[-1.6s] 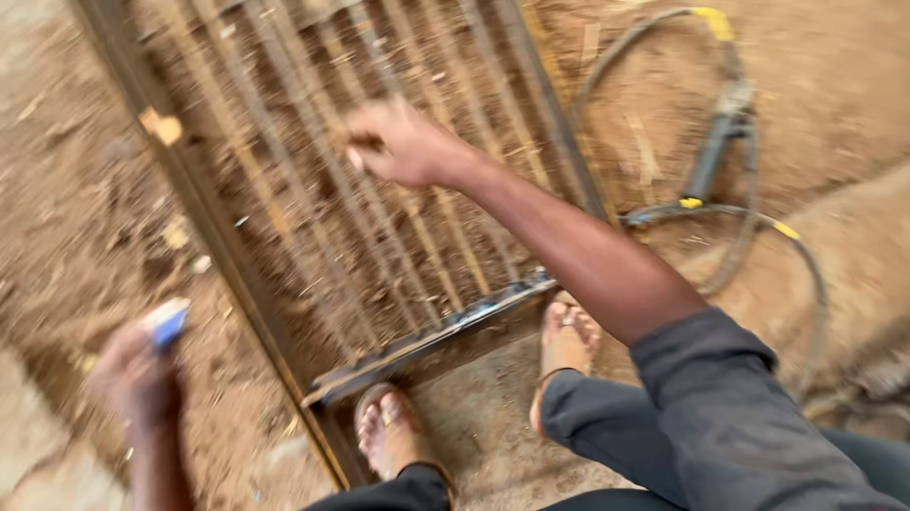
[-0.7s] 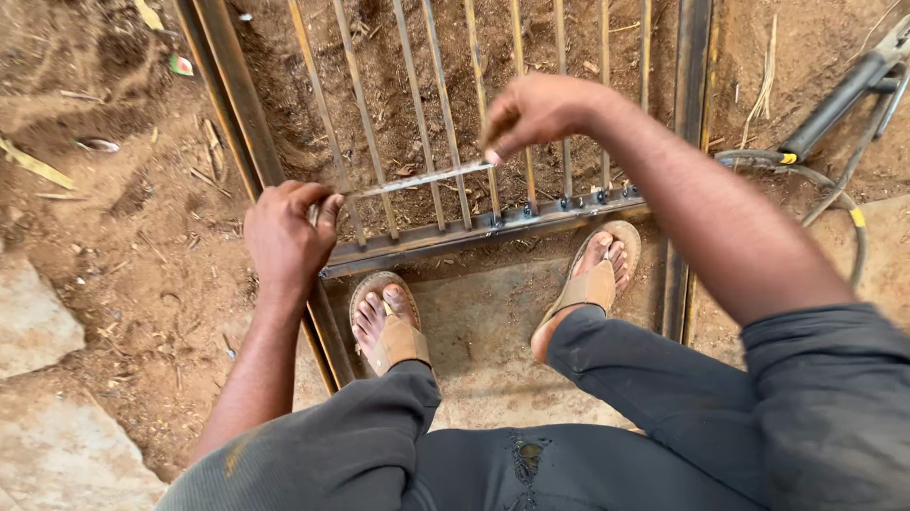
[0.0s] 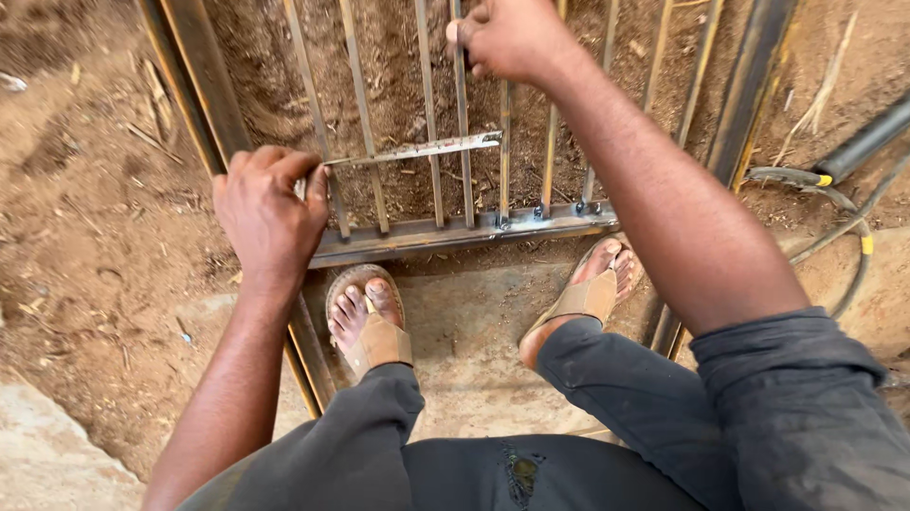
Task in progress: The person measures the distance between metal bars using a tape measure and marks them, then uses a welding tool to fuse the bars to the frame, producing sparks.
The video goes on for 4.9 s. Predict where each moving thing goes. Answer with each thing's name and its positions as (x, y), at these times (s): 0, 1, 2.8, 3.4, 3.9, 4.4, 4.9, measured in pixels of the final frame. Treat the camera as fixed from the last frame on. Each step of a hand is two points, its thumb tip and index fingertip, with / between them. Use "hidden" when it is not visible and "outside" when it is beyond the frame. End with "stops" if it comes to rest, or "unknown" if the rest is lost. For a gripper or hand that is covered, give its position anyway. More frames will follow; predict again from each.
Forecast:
tape measure: (307, 182) (304, 179) (239, 201) (246, 192) stops
thin metal bar: (431, 112) (431, 112) (431, 112) (431, 112) (384, 138) stops
thin metal bar: (464, 112) (458, 89) (454, 104) (429, 167) (414, 153) stops
left hand: (323, 170)/(310, 162) (317, 166)/(312, 162) (259, 185)/(257, 189) (261, 183)/(255, 178) (259, 176)/(257, 173) stops
right hand: (457, 32)/(459, 50) (446, 36)/(449, 54) (461, 9)/(469, 41) (424, 78)/(443, 66) (388, 85)/(416, 100) (374, 57)/(393, 74) (380, 58)/(396, 78)

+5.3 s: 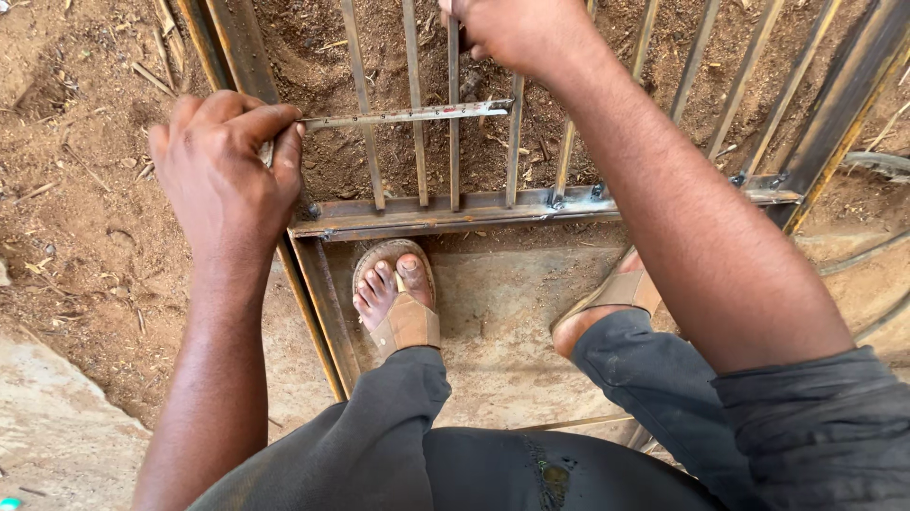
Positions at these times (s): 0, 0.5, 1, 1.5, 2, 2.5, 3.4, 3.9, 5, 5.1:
tape measure: (273, 148) (272, 143) (274, 146) (284, 140) (289, 136) (230, 120) (252, 97) (252, 95) (173, 119) (179, 120)
thin metal bar: (415, 101) (415, 101) (415, 101) (415, 101) (415, 101) (415, 101) outside outside outside outside
thin metal bar: (454, 102) (457, 102) (460, 87) outside outside outside stops
left hand: (288, 130)/(284, 123) (288, 130)/(283, 119) (288, 130)/(284, 123) (298, 129)/(293, 112) (304, 135)/(293, 116) (254, 107)/(237, 88) (271, 96)/(260, 77) (270, 91)/(259, 76) (198, 103)/(184, 95) (203, 109)/(186, 96)
right hand: (457, 1)/(460, 25) outside/(451, 18) outside/(456, 6) outside (462, 2)/outside outside (402, 13)/outside (394, 10)/outside outside outside

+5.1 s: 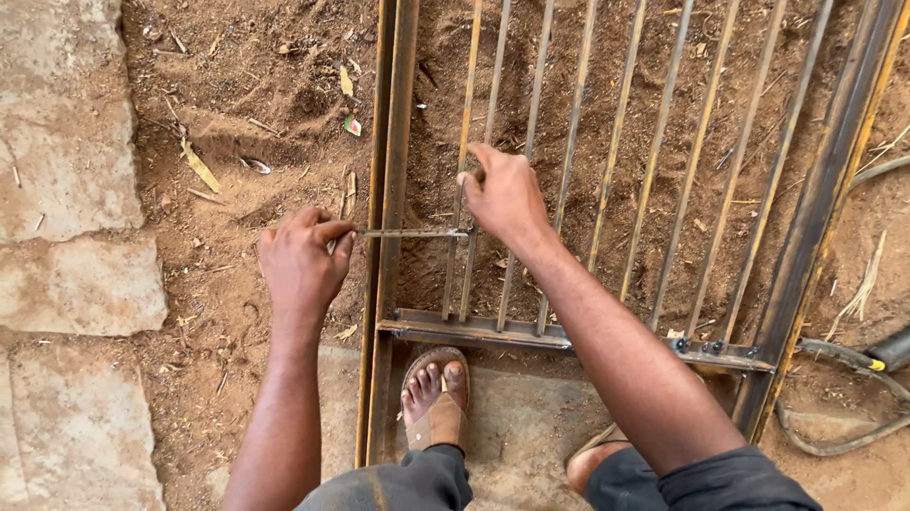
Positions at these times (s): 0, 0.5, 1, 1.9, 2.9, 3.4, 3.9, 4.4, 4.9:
tape measure: (337, 241) (339, 232) (338, 230) (341, 230) (488, 322) (475, 319) (545, 305) (539, 319) (539, 320)
thin metal bar: (462, 159) (462, 159) (441, 168) (438, 171) (392, 215) stops
thin metal bar: (483, 159) (484, 159) (470, 225) stops
left hand: (353, 238)/(346, 229) (352, 231)/(348, 221) (353, 229)/(350, 218) (354, 229)/(352, 218) (462, 322)/(471, 322) (444, 330)/(445, 310) (383, 298)/(387, 291) (347, 279)/(351, 272) (425, 241)/(428, 239)
right hand: (471, 177)/(472, 138) (473, 186)/(480, 138) (442, 190)/(458, 137) (437, 189)/(457, 133) (476, 325)/(482, 310) (469, 317)/(474, 312) (539, 305)/(543, 294) (540, 322)/(539, 314) (539, 322)/(542, 322)

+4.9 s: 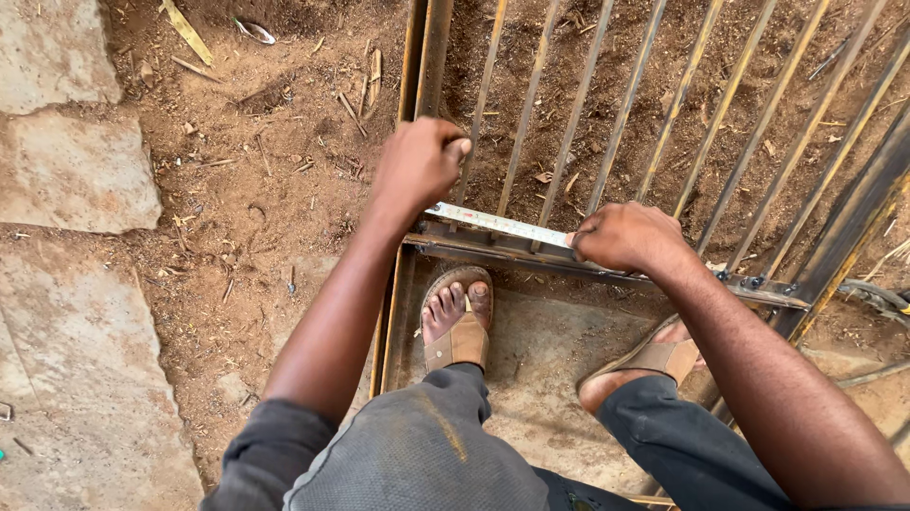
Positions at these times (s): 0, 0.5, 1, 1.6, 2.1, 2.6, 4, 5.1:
tape measure: (577, 241) (576, 243) (575, 242) (605, 248) (619, 242) (618, 241) (616, 239) (655, 245)
thin metal bar: (525, 121) (525, 121) (525, 121) (525, 121) (525, 121) (522, 138) (522, 135) (526, 145)
thin metal bar: (572, 125) (572, 125) (572, 125) (572, 125) (572, 125) (572, 125) (572, 125) (574, 155)
left hand: (463, 143)/(465, 142) (477, 145)/(472, 148) (477, 148)/(472, 149) (460, 125)/(465, 123) (508, 133)/(512, 125) (522, 140)/(514, 151) (518, 141)/(514, 144) (561, 161)/(554, 170)
right hand: (578, 244)/(578, 244) (582, 246)/(575, 242) (580, 250)/(575, 245) (607, 246)/(605, 252) (616, 246)/(616, 252) (617, 239)/(615, 249) (616, 238)/(614, 243) (655, 247)/(654, 256)

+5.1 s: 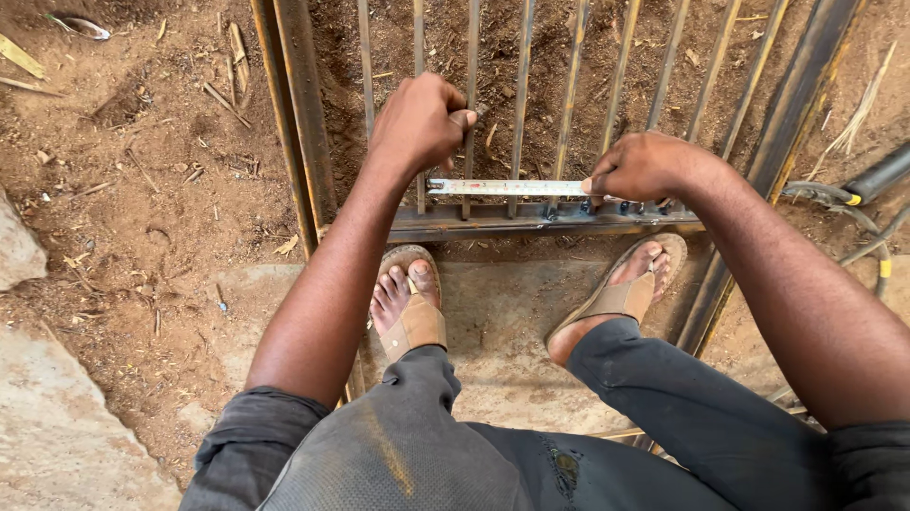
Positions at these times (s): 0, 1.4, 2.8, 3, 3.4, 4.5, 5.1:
tape measure: (591, 187) (596, 184) (634, 190) (633, 189) (632, 190) (419, 190) (362, 202)
left hand: (471, 116)/(468, 127) (469, 114)/(468, 124) (520, 126)/(508, 136) (521, 125)/(509, 136) (515, 125)/(508, 135) (420, 189)/(431, 154) (378, 187)/(372, 181)
right hand: (592, 189)/(593, 198) (595, 184)/(595, 193) (625, 191)/(634, 193) (625, 192)/(633, 194) (626, 192)/(630, 194) (420, 177)/(409, 165) (420, 233)/(400, 229)

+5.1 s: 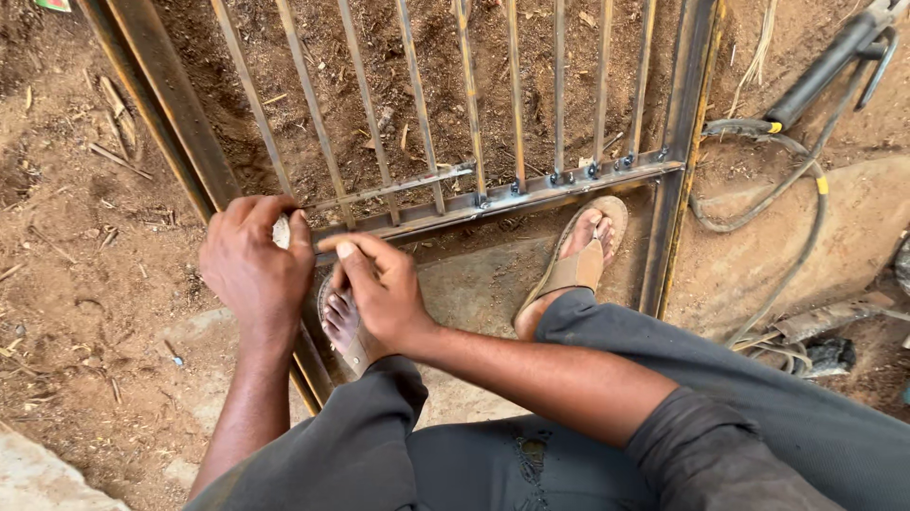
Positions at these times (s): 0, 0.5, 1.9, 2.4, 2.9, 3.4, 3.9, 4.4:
tape measure: (284, 231) (288, 224) (292, 231) (294, 232) (272, 236) (220, 240) (226, 234) (227, 232)
thin metal bar: (370, 112) (370, 112) (370, 112) (370, 112) (370, 112) (376, 137) stops
thin metal bar: (421, 106) (421, 106) (428, 123) (427, 122) (428, 123) (431, 152) stops
left hand: (298, 213)/(290, 208) (300, 209)/(292, 206) (298, 211)/(293, 207) (300, 212)/(295, 207) (283, 217)/(281, 216) (236, 226)/(234, 224) (248, 223)/(242, 219) (247, 222)/(241, 216)
right hand: (345, 252)/(324, 252) (432, 68)/(431, 58) (415, 109)/(423, 95) (413, 109)/(423, 97) (415, 113)/(426, 77) (386, 117)/(386, 94) (373, 117)/(375, 108) (374, 115)/(375, 110)

